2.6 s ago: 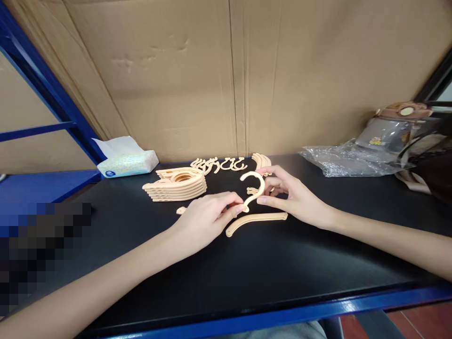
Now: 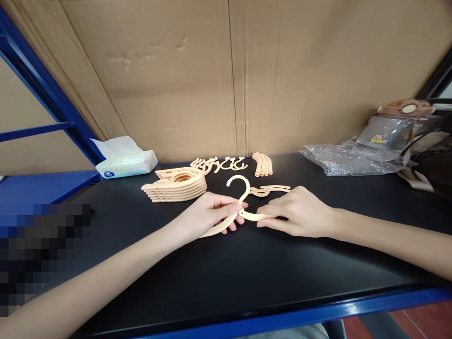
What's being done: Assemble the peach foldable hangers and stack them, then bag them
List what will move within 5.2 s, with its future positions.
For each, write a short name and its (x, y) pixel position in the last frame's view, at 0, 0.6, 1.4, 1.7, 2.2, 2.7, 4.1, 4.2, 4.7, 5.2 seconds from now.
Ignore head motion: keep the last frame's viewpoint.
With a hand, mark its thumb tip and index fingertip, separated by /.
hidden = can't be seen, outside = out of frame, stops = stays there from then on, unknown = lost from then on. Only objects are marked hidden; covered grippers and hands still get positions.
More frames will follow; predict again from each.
peach foldable hanger with hook: (236, 209) (237, 208) (241, 209) (242, 210) (244, 214) (257, 202) (270, 211) stops
long curved peach hanger arm: (263, 218) (262, 217) (268, 213) (264, 204) (259, 193) (263, 223) (270, 222) stops
small peach hanger extension clip: (265, 192) (265, 192) (265, 192) (265, 192) (265, 192) (265, 192) (265, 192) (265, 192) (267, 188) (249, 186)
left hand: (245, 207)/(249, 214) (246, 217)/(235, 220) (244, 217)/(234, 220) (246, 218)/(233, 222) (252, 230)/(238, 227) (246, 224)/(251, 221) (243, 216)/(251, 206) (243, 216)/(249, 205) (246, 215)/(246, 209) (251, 198)/(251, 203)
right hand: (261, 221)/(261, 221) (260, 224)/(259, 226) (261, 225)/(265, 220) (263, 218)/(264, 205) (262, 213)/(256, 207) (269, 201)/(270, 206) (278, 188)/(277, 184) (279, 190)/(278, 188) (278, 186)/(280, 187) (260, 205)/(263, 214)

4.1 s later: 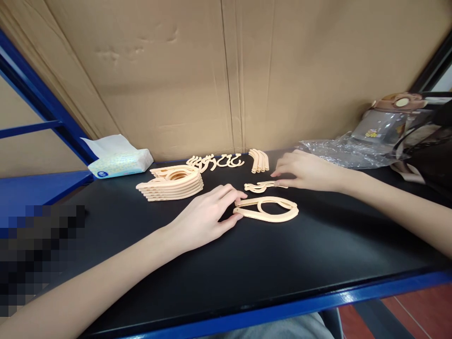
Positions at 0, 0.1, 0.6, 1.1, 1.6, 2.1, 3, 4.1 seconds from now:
peach foldable hanger with hook: (266, 207) (267, 207) (268, 206) (268, 207) (264, 204) (264, 205) (272, 188) (270, 189)
long curved peach hanger arm: (267, 218) (267, 217) (268, 216) (268, 215) (267, 214) (265, 227) (265, 210) (262, 214)
small peach hanger extension clip: (262, 187) (262, 187) (263, 184) (243, 181) (223, 190) (224, 190) (232, 195) (241, 215)
left hand: (240, 213)/(247, 202) (240, 212)/(245, 201) (243, 211)/(243, 206) (247, 194)/(247, 199) (226, 186)/(222, 194) (223, 185)/(215, 205) (233, 194)/(227, 213) (248, 222)/(231, 225)
right hand: (275, 184)/(274, 180) (275, 186)/(274, 184) (274, 182)/(277, 183) (256, 201)/(259, 210) (260, 218)/(259, 213) (266, 224)/(269, 228) (262, 212)/(263, 213) (259, 218)/(252, 215)

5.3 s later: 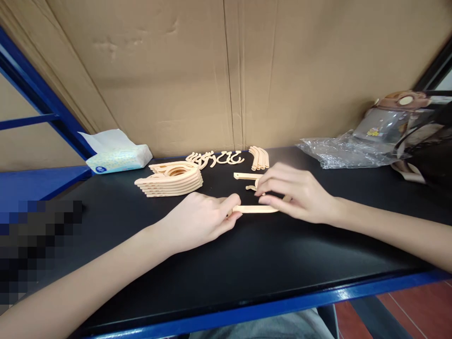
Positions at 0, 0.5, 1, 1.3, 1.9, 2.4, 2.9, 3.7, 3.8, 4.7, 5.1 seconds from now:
peach foldable hanger with hook: (265, 190) (264, 190) (266, 183) (266, 183) (264, 187) (257, 203) (236, 218) (224, 212) (224, 211) (229, 191) (230, 191)
long curved peach hanger arm: (262, 209) (267, 209) (264, 204) (264, 210) (261, 219) (255, 221) (224, 223) (229, 189) (230, 188) (232, 179) (233, 178)
small peach hanger extension clip: (230, 212) (232, 218) (237, 187) (239, 191) (257, 210) (242, 199) (231, 203) (236, 190) (237, 189) hidden hidden
small peach hanger extension clip: (252, 188) (252, 188) (252, 188) (252, 188) (252, 188) (252, 188) (252, 188) (259, 188) (260, 189) (262, 188) (264, 188)
left hand: (236, 212)/(229, 215) (230, 223)/(232, 224) (221, 202)/(240, 209) (239, 211)/(235, 217) (236, 227)/(249, 222) (237, 206)/(233, 199) (238, 209)/(233, 200) (229, 194)/(230, 198) (227, 193)/(232, 196) (243, 202)/(231, 208) (243, 200)/(233, 208)
right hand: (262, 200)/(258, 197) (266, 180)/(273, 179) (271, 175)/(275, 175) (272, 176)/(276, 176) (268, 180)/(274, 182) (264, 198)/(265, 198) (254, 234)/(239, 216) (258, 191)/(259, 190) (259, 191)/(263, 193) (264, 189)/(275, 197) (262, 188)/(276, 198)

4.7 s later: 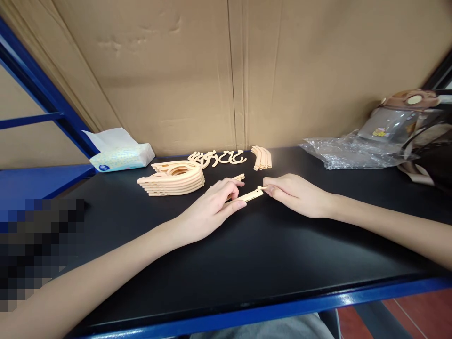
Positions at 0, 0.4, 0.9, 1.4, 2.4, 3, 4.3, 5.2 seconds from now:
peach foldable hanger with hook: (232, 191) (232, 191) (235, 191) (238, 191) (242, 195) (242, 195) (243, 196) (232, 204)
long curved peach hanger arm: (234, 179) (235, 178) (238, 178) (243, 181) (245, 184) (246, 184) (248, 185) (229, 185)
small peach hanger extension clip: (266, 188) (267, 189) (270, 192) (270, 195) (276, 201) (278, 201) (279, 202) (279, 213)
left hand: (246, 202)/(234, 208) (246, 200)/(236, 208) (245, 203)/(246, 210) (245, 206)/(249, 212) (249, 212)/(247, 220) (249, 213)/(245, 221) (248, 212)/(246, 221) (239, 203)/(241, 187)
right hand: (267, 189)/(279, 197) (265, 189)/(280, 199) (258, 200)/(278, 202) (261, 200)/(273, 201) (260, 208)/(284, 205) (260, 210)/(287, 204) (261, 210)/(289, 205) (279, 222)/(282, 221)

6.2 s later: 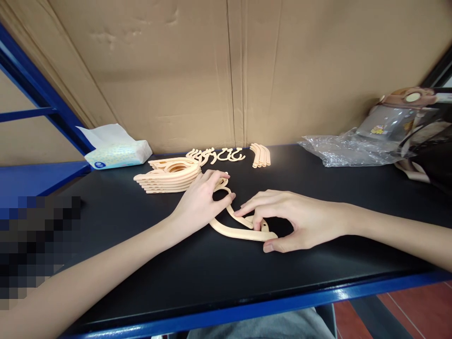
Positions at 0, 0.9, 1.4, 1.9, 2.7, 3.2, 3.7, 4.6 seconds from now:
peach foldable hanger with hook: (229, 207) (231, 203) (235, 206) (258, 211) (257, 208) (247, 185) (245, 194) (172, 159)
long curved peach hanger arm: (220, 183) (226, 183) (223, 200) (245, 218) (258, 222) (248, 199) (247, 209) (173, 168)
small peach hanger extension clip: hidden (227, 188) (236, 192) (246, 202) (242, 213) (233, 193) (231, 203) hidden
small peach hanger extension clip: (249, 222) (251, 215) (249, 206) (267, 203) (245, 198) (233, 177) hidden hidden
left hand: (235, 193)/(231, 180) (237, 200)/(238, 182) (227, 192)/(243, 186) (235, 205)/(248, 181) (249, 228)/(253, 185) (243, 205)/(241, 171) (244, 214)/(249, 177) (174, 163)/(181, 147)
right hand: (267, 254)/(268, 241) (266, 221)/(249, 219) (265, 201)/(254, 206) (263, 190)/(261, 191) (260, 208)/(246, 198) (263, 181)/(271, 190) (259, 188)/(269, 196) (263, 188)/(276, 188)

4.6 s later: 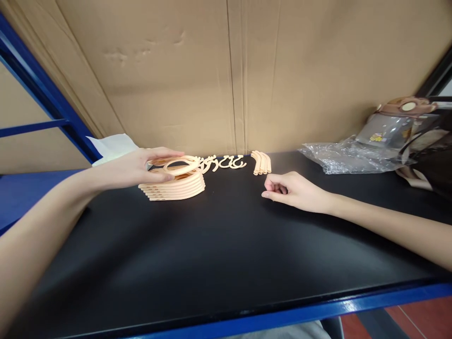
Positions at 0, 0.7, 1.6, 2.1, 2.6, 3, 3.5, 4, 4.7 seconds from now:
left hand: (178, 172)/(184, 155) (177, 181)/(185, 162) (159, 186)/(169, 158) (161, 183)/(168, 160) (162, 184)/(169, 165) (159, 191)/(169, 164) (156, 192)/(164, 157) (236, 208)/(244, 176) (243, 225)/(250, 200)
right hand: (264, 196)/(277, 196) (263, 198)/(274, 199) (263, 197)/(273, 199) (263, 198)/(272, 200) (263, 199)/(272, 201) (263, 199)/(271, 201) (263, 199)/(271, 201) (262, 196)/(268, 198) (263, 199)/(260, 194)

